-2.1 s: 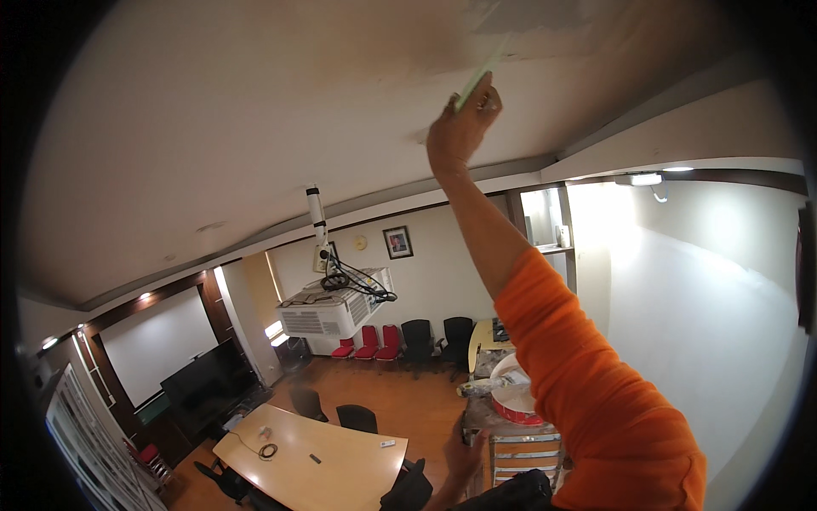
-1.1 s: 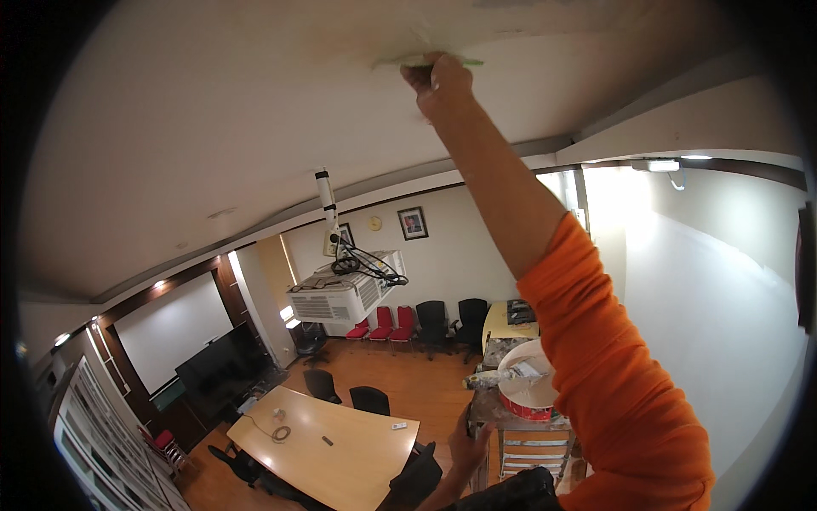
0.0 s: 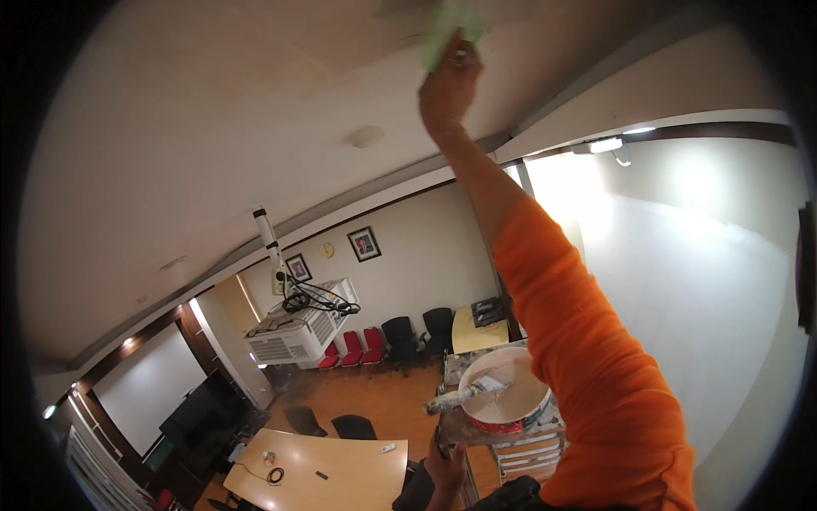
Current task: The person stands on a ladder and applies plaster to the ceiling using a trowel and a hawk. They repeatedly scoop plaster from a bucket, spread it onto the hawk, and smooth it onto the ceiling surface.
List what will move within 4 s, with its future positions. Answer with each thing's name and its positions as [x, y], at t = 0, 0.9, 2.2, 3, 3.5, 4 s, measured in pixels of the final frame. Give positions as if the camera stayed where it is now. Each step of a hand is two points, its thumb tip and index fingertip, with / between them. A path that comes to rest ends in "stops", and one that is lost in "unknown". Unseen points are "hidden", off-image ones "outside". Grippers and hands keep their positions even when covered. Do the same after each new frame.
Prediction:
green plastic plaster spreader: [452, 33] [412, 37] hidden hidden hidden hidden
right hand: [440, 71]/[458, 34] [374, 84]/[410, 54] unknown

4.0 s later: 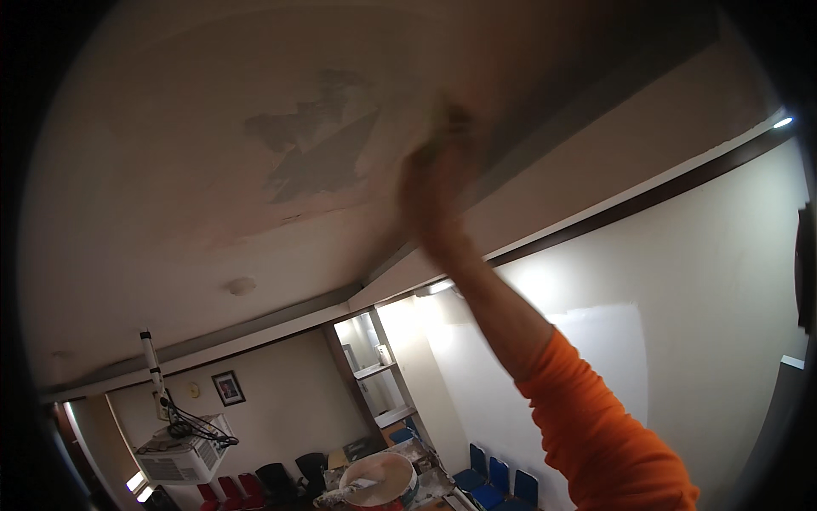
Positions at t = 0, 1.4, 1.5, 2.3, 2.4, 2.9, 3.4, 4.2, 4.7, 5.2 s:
green plastic plaster spreader: [443, 112] [426, 390] [421, 392] [413, 393] [409, 400] [390, 417] [383, 426] [381, 445] [407, 420] [367, 433]
metal putty knife: [345, 492] [354, 484] [353, 483] [340, 449] [340, 450] [333, 453] [326, 460] [334, 443] [316, 435] [328, 441]
left hand: outside [340, 494]/[325, 482] [340, 496]/[326, 485] [339, 474]/[333, 468] [338, 475]/[331, 466] [331, 478]/[322, 471] [319, 485]/[316, 480] [327, 462]/[313, 450] [317, 461]/[304, 448] [332, 463]/[320, 446]
right hand: [424, 145]/[445, 99] [443, 407]/[439, 403] [438, 411]/[433, 407] [419, 420]/[417, 412] [416, 425]/[414, 416] [405, 435]/[396, 425] [398, 433]/[385, 426] [407, 435]/[394, 439] [428, 418]/[416, 420] [392, 433]/[381, 432]

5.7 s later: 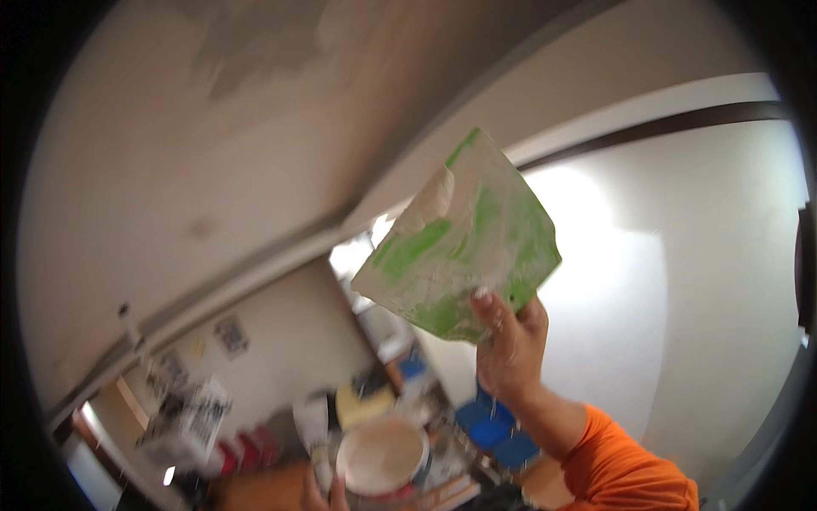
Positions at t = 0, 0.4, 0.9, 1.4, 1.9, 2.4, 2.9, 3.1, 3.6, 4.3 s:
green plastic plaster spreader: [462, 243] outside hidden hidden hidden outside hidden outside outside outside
metal putty knife: [317, 441] hidden hidden hidden [363, 416] [361, 418] [364, 412] [360, 420] stops
left hand: [335, 477]/[318, 463] [354, 463]/[341, 446] [354, 468]/[342, 455] [356, 469]/[342, 456] [357, 473]/[342, 460] [355, 470]/[339, 458] [358, 460]/[343, 450] [355, 471]/[340, 461] stops
right hand: [484, 287]/[478, 276] [608, 14]/outside unknown

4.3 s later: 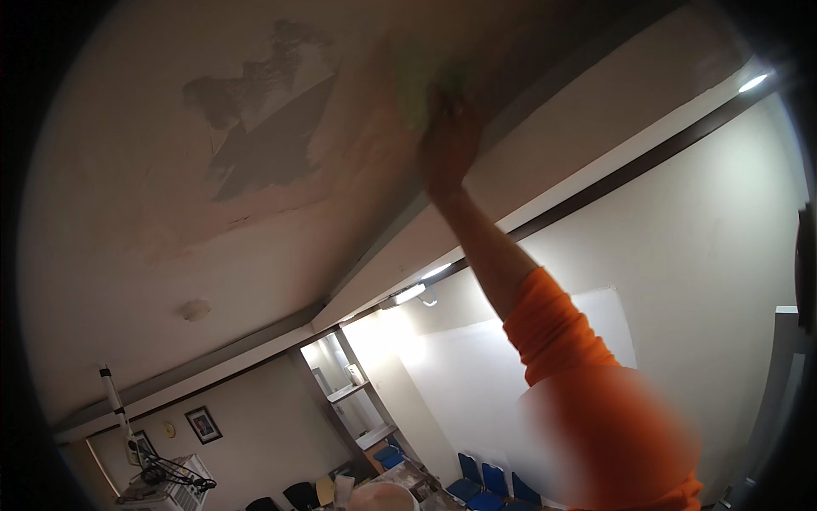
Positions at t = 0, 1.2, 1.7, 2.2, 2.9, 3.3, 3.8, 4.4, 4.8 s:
green plastic plaster spreader: [428, 77] [369, 103] [459, 41] [371, 164] [366, 225] [359, 319] [376, 374] [358, 404] [342, 452]
metal putty knife: [342, 494] [341, 495] [343, 497] [339, 504] outside [315, 477] [307, 445] [297, 457] [284, 449]
left hand: outside outside outside outside outside [321, 510]/[323, 506] [312, 479]/[318, 475] [286, 489]/[302, 487] [292, 475]/[270, 454]
right hand: [443, 115]/[436, 85] [381, 141]/[379, 107] [459, 63]/[473, 33] [398, 182]/[391, 147] [372, 251]/[369, 234] [367, 360]/[364, 349] [378, 403]/[370, 394] [366, 397]/[347, 395] [372, 439]/[362, 449]

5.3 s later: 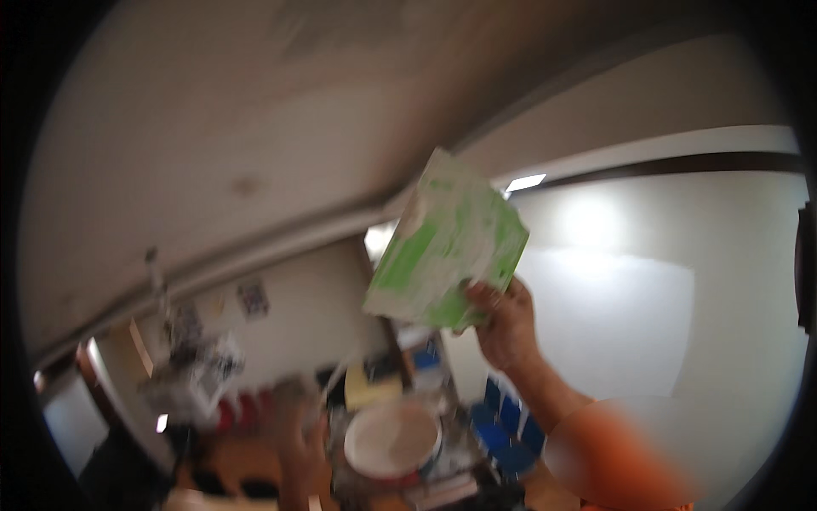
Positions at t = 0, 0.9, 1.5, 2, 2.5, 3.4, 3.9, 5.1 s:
green plastic plaster spreader: [444, 245] [526, 53] outside [539, 27] [460, 91] [437, 254] [416, 284] [599, 14]
metal putty knife: [329, 387] [343, 403] [342, 403] [344, 401] [328, 405] [341, 310] [326, 326] [328, 375]
left hand: [321, 421]/[313, 401] [337, 440]/[332, 424] [337, 442]/[331, 427] [338, 441]/[332, 425] [328, 438]/[323, 421] [328, 354]/[342, 358] [307, 369]/[327, 367] [322, 410]/[316, 395]
right hand: [471, 280]/[464, 266] [499, 46]/[537, 22] outside [543, 52]/[550, 15] [473, 114]/[470, 89] [432, 278]/[420, 259] [441, 280]/[420, 266] [585, 40]/[604, 4]

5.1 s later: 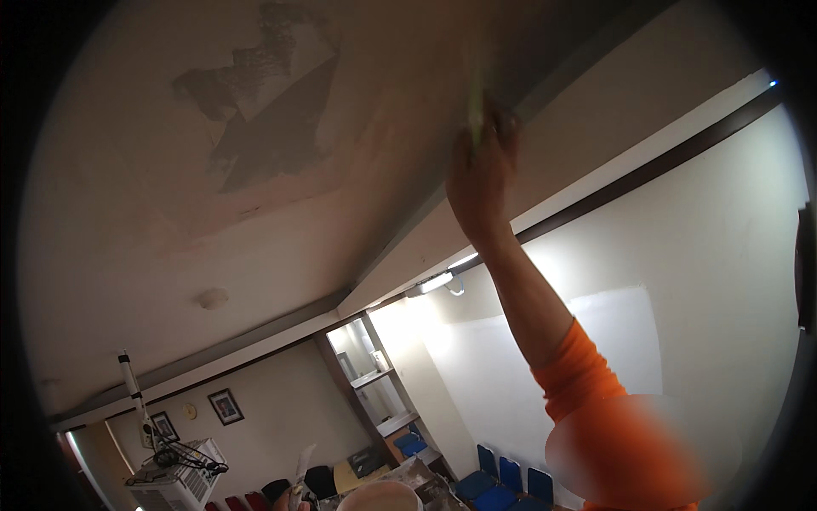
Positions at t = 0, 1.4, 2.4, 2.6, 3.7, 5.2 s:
green plastic plaster spreader: [476, 102] [364, 151] [405, 78] [367, 160] [377, 271] [353, 406]
metal putty knife: [301, 473] [296, 491] [286, 498] [286, 496] [301, 425] [273, 413]
left hand: [302, 505]/[293, 492] outside/[293, 505] outside outside [301, 462]/[311, 458] [278, 446]/[267, 428]
right hand: [468, 131]/[480, 91] [398, 165]/[380, 138] [424, 111]/[423, 75] [397, 179]/[386, 148] [380, 314]/[378, 300] [379, 403]/[372, 404]

